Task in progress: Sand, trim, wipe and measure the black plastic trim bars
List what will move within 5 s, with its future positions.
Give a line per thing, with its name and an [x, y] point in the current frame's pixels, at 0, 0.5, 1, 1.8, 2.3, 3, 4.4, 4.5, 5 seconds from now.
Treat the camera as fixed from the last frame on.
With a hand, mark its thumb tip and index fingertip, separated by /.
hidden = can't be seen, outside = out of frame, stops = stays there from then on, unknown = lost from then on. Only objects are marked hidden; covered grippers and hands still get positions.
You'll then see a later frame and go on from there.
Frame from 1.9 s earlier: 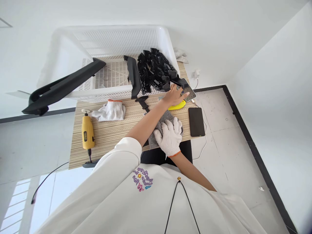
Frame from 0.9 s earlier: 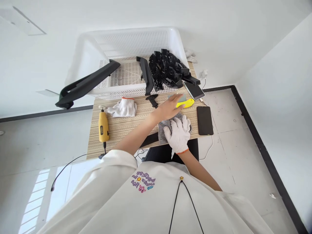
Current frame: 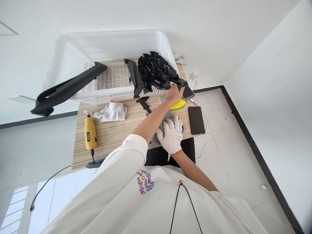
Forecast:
long black plastic trim bar: [136, 146] [137, 147] [137, 146] [138, 145] [138, 146] [140, 146] [146, 142] stops
left hand: [185, 85]/[178, 85] [184, 86]/[178, 83] [179, 89]/[177, 85] [180, 93]/[177, 86] [183, 92]/[182, 85] [185, 93]/[185, 86] [179, 95]/[178, 87] stops

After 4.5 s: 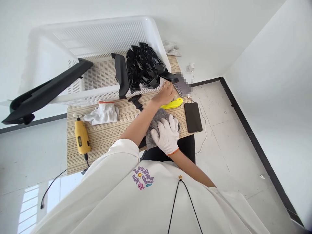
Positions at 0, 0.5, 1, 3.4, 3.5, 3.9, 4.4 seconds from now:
grey wiping cloth: [157, 124] [158, 124] [157, 124] [144, 130] [138, 134] [138, 150] [131, 136]
long black plastic trim bar: [141, 144] [142, 143] [139, 144] [100, 175] [110, 170] [117, 164] [103, 171]
right hand: [153, 131]/[158, 123] [153, 130]/[158, 123] [153, 131]/[158, 123] [147, 132]/[155, 123] [131, 147]/[138, 131] [122, 154]/[131, 147] [139, 140]/[143, 136]

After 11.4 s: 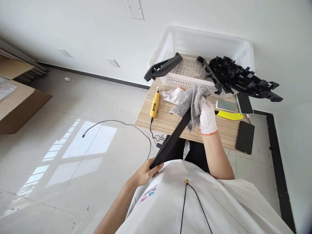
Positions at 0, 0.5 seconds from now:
right hand: [197, 96]/[193, 97] [189, 103]/[188, 100]

